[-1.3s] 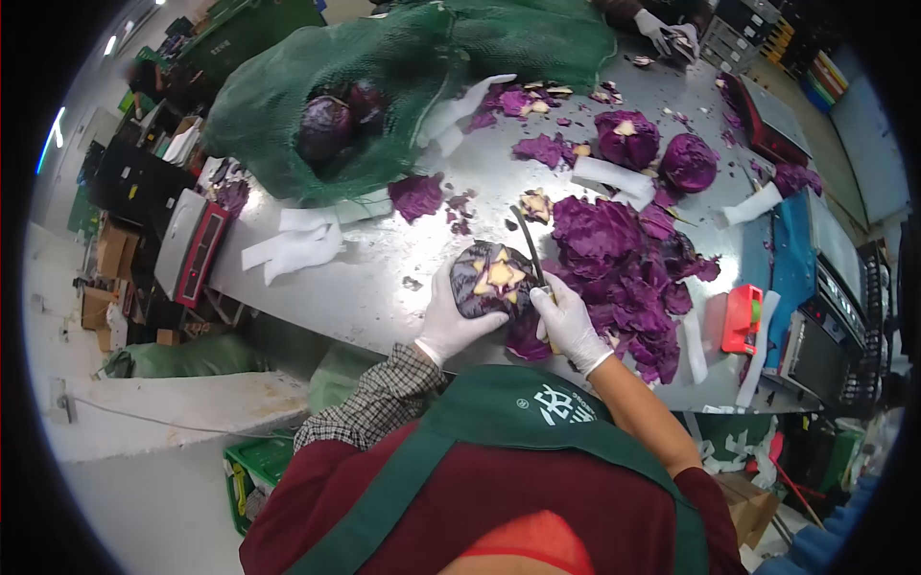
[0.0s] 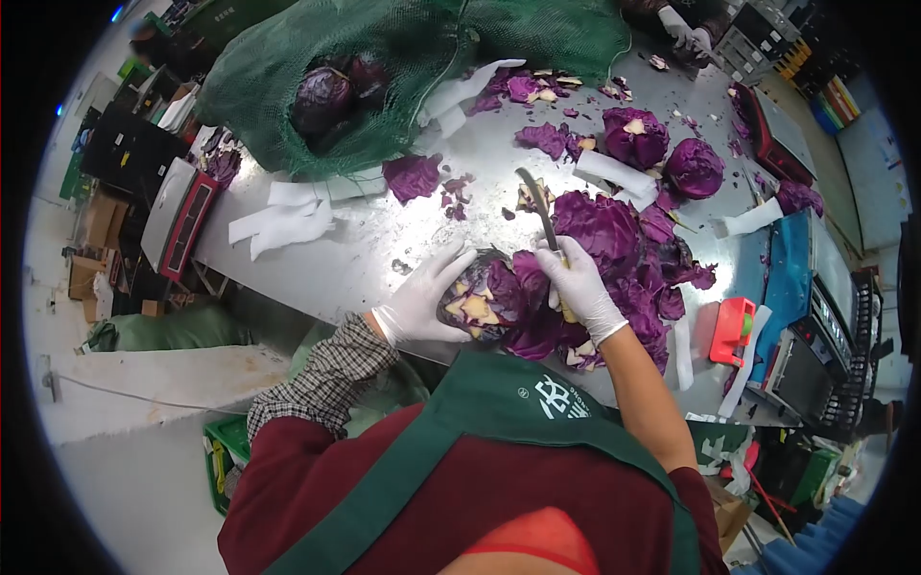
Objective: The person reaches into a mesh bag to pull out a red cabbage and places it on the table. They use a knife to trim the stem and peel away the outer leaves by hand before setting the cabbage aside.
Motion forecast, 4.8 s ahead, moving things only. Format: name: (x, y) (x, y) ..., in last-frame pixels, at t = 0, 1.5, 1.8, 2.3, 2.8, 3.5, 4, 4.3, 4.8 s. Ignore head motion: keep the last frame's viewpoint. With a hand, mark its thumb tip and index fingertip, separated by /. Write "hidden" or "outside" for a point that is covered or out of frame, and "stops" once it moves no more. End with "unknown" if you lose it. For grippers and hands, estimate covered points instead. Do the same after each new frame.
red cabbage: (484, 296) (476, 268) (524, 281) (517, 294) (509, 274) (507, 281) (465, 258) (478, 266) (515, 298)
curved knife with yellow handle: (553, 241) (668, 276) (630, 264) (567, 245) (574, 243) (584, 240) (609, 257) (671, 239) (538, 282)
left hand: (465, 331)/(471, 248) (467, 265)/(453, 234) (529, 317)/(496, 238) (512, 330)/(490, 252) (518, 311)/(470, 227) (507, 322)/(471, 237) (448, 228)/(431, 224) (470, 255)/(446, 221) (521, 334)/(494, 252)
right hand: (541, 249)/(540, 245) (645, 276)/(655, 263) (559, 300)/(572, 270) (584, 263)/(585, 249) (550, 293)/(570, 252) (577, 255)/(569, 252) (606, 268)/(593, 271) (654, 235)/(684, 207) (544, 311)/(552, 287)

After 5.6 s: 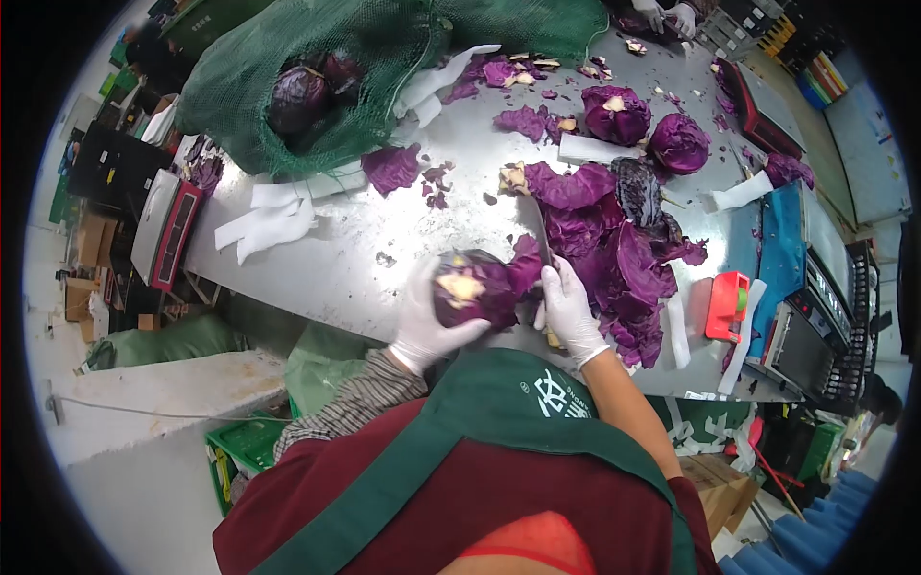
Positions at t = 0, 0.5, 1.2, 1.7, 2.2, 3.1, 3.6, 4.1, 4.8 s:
red cabbage: (472, 292) (473, 283) (490, 283) (514, 282) (506, 271) (499, 266) (501, 268) (500, 282) (509, 270)
curved knife with yellow handle: (547, 256) (622, 232) (710, 232) (544, 244) (530, 245) (540, 275) (542, 262) (557, 249) (503, 246)
left hand: (479, 323)/(438, 258) (433, 272)/(411, 260) (475, 268)/(479, 254) (516, 317)/(478, 231) (518, 306)/(472, 232) (509, 304)/(467, 228) (505, 301)/(465, 229) (493, 314)/(476, 235) (516, 309)/(480, 236)
right hand: (543, 272)/(540, 263) (614, 243)/(605, 239) (698, 235)/(692, 231) (546, 273)/(549, 249) (538, 277)/(545, 249) (522, 290)/(535, 267) (545, 275)/(552, 265) (553, 263)/(563, 231) (521, 279)/(536, 248)

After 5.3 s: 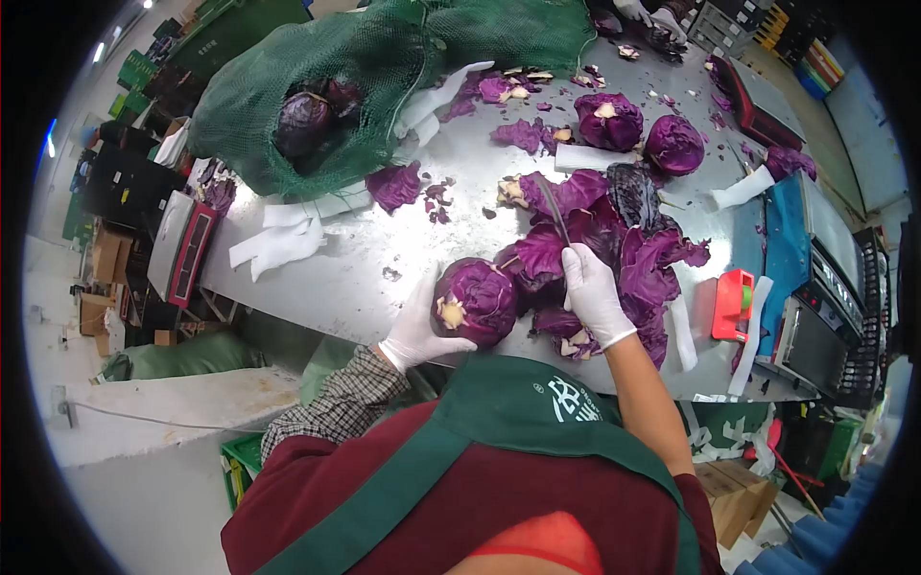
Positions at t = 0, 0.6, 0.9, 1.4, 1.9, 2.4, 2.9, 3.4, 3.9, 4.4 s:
red cabbage: (475, 302) (473, 278) (471, 281) (464, 266) (476, 271) (452, 276) (443, 295) (446, 301) (441, 293) (392, 283)
curved knife with yellow handle: (561, 230) (497, 254) (482, 241) (612, 244) (498, 241) (511, 257) (451, 298) (524, 250) (473, 256) (532, 260)
left hand: (471, 346)/(445, 264) (472, 317)/(457, 236) (467, 317)/(469, 239) (458, 302)/(456, 227) (471, 309)/(463, 231) (442, 316)/(433, 240) (452, 320)/(417, 260) (458, 329)/(421, 265) (463, 315)/(408, 252) (344, 269)/(377, 249)
right hand: (560, 252)/(559, 260) (505, 274)/(502, 234) (503, 275)/(495, 247) (583, 256)/(592, 231) (518, 268)/(522, 252) (485, 281)/(508, 238) (481, 315)/(482, 304) (495, 269)/(522, 224) (467, 293)/(474, 272) (520, 275)/(527, 248)

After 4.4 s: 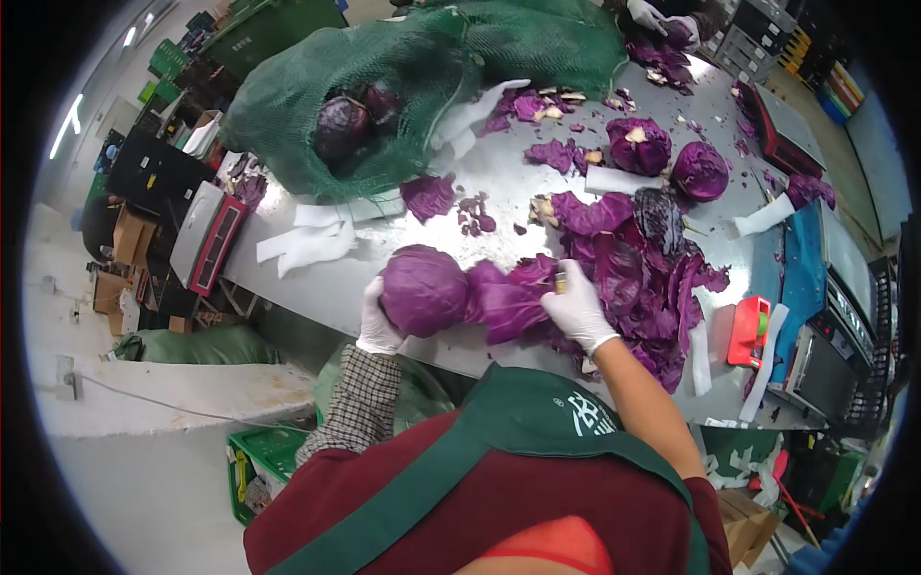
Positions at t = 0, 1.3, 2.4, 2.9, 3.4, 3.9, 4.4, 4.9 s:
red cabbage: (423, 290) (501, 281) (558, 286) (582, 293) (640, 282) (611, 303) (612, 372) (631, 438)
curved knife with yellow handle: (560, 277) (522, 297) (665, 218) (609, 229) (671, 268) (646, 259) (630, 361) (716, 328)
left hand: (378, 273)/(410, 256) (439, 233)/(493, 228) (500, 257)/(575, 245) (518, 267)/(590, 241) (554, 285)/(625, 218) (549, 276)/(604, 245) (552, 335)/(619, 291) (562, 418)/(653, 336)
right hand: (548, 292)/(556, 266) (565, 320)/(563, 287) (651, 222)/(659, 213) (611, 275)/(605, 253) (651, 306)/(648, 248) (629, 333)/(640, 282) (632, 405)/(651, 366) (696, 359)/(706, 335)

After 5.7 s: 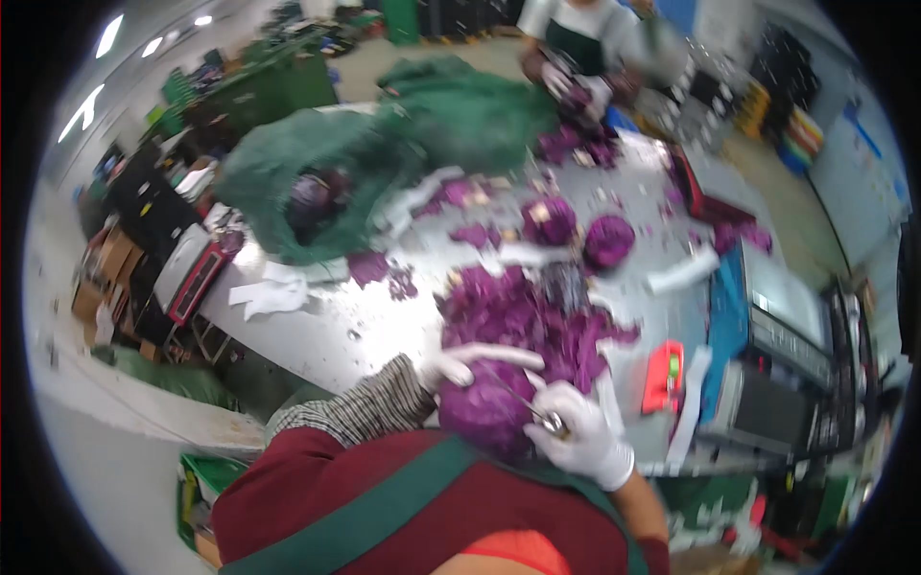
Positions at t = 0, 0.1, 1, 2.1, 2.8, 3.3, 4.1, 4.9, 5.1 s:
red cabbage: (489, 407) (489, 396) (597, 263) (630, 289) stops
red cabbage: (309, 203) (309, 203) (309, 203) (309, 203) (308, 196) (339, 229) (375, 317) (384, 317) (389, 314)
curved knife with yellow handle: (534, 411) (544, 392) (637, 351) (532, 354) (470, 346) (445, 347) (433, 336) (409, 334) (423, 338)
left hand: (463, 380)/(540, 365) (470, 371)/(543, 362) (586, 232)/(592, 240) (392, 209)/(382, 196) (323, 189)/(301, 183) (334, 215)/(326, 206) (370, 339)/(355, 280) (383, 336)/(369, 283) (389, 331)/(375, 278)
right hand: (528, 429)/(534, 412) (534, 420)/(537, 401) (619, 360)/(614, 356) (522, 397)/(514, 394) (450, 366)/(451, 365) (431, 370)/(435, 369) (425, 366)/(431, 359) (413, 355)/(424, 354) (421, 348)/(430, 347)

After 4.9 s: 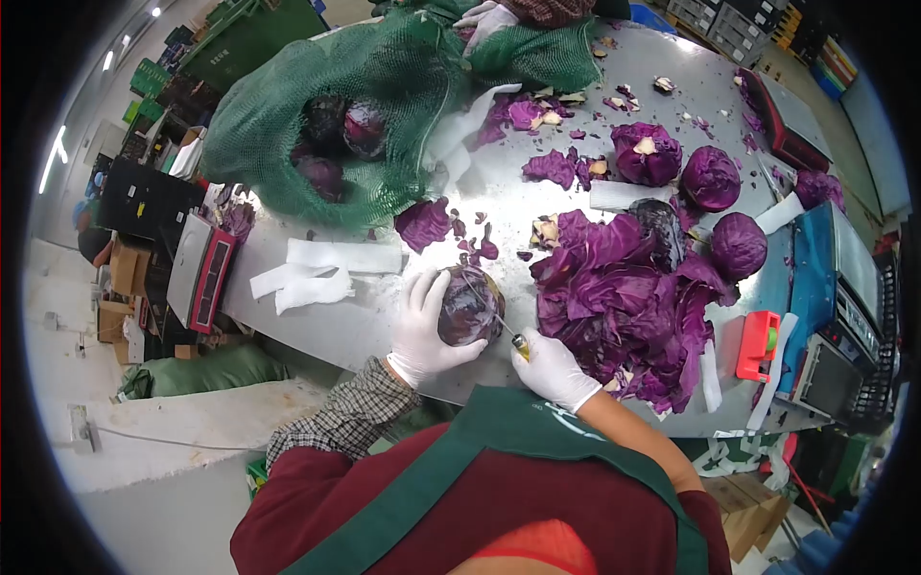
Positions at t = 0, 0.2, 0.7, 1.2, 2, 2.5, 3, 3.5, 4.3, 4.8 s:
red cabbage: (468, 306) (474, 301) (475, 285) (456, 321) (531, 327) (527, 314) (528, 299) (487, 343) (502, 325) (501, 325)
curved knife with yellow handle: (502, 322) (517, 321) (510, 286) (499, 286) (568, 318) (554, 293) (548, 262) (525, 314) (555, 313) (531, 324)
left hand: (476, 339)/(446, 273) (483, 331)/(453, 266) (486, 304)/(447, 248) (467, 352)/(419, 301) (543, 367)/(489, 290) (542, 352)/(487, 280) (551, 339)/(495, 273) (501, 376)/(430, 322) (509, 346)/(465, 306) (524, 358)/(447, 320)
right hand: (513, 351)/(523, 344) (518, 336)/(526, 330) (523, 307)/(523, 300) (506, 318)/(508, 305) (577, 352)/(577, 337) (562, 327)/(567, 292) (558, 287)/(557, 278) (530, 348)/(534, 333) (556, 351)/(563, 327) (536, 358)/(550, 325)

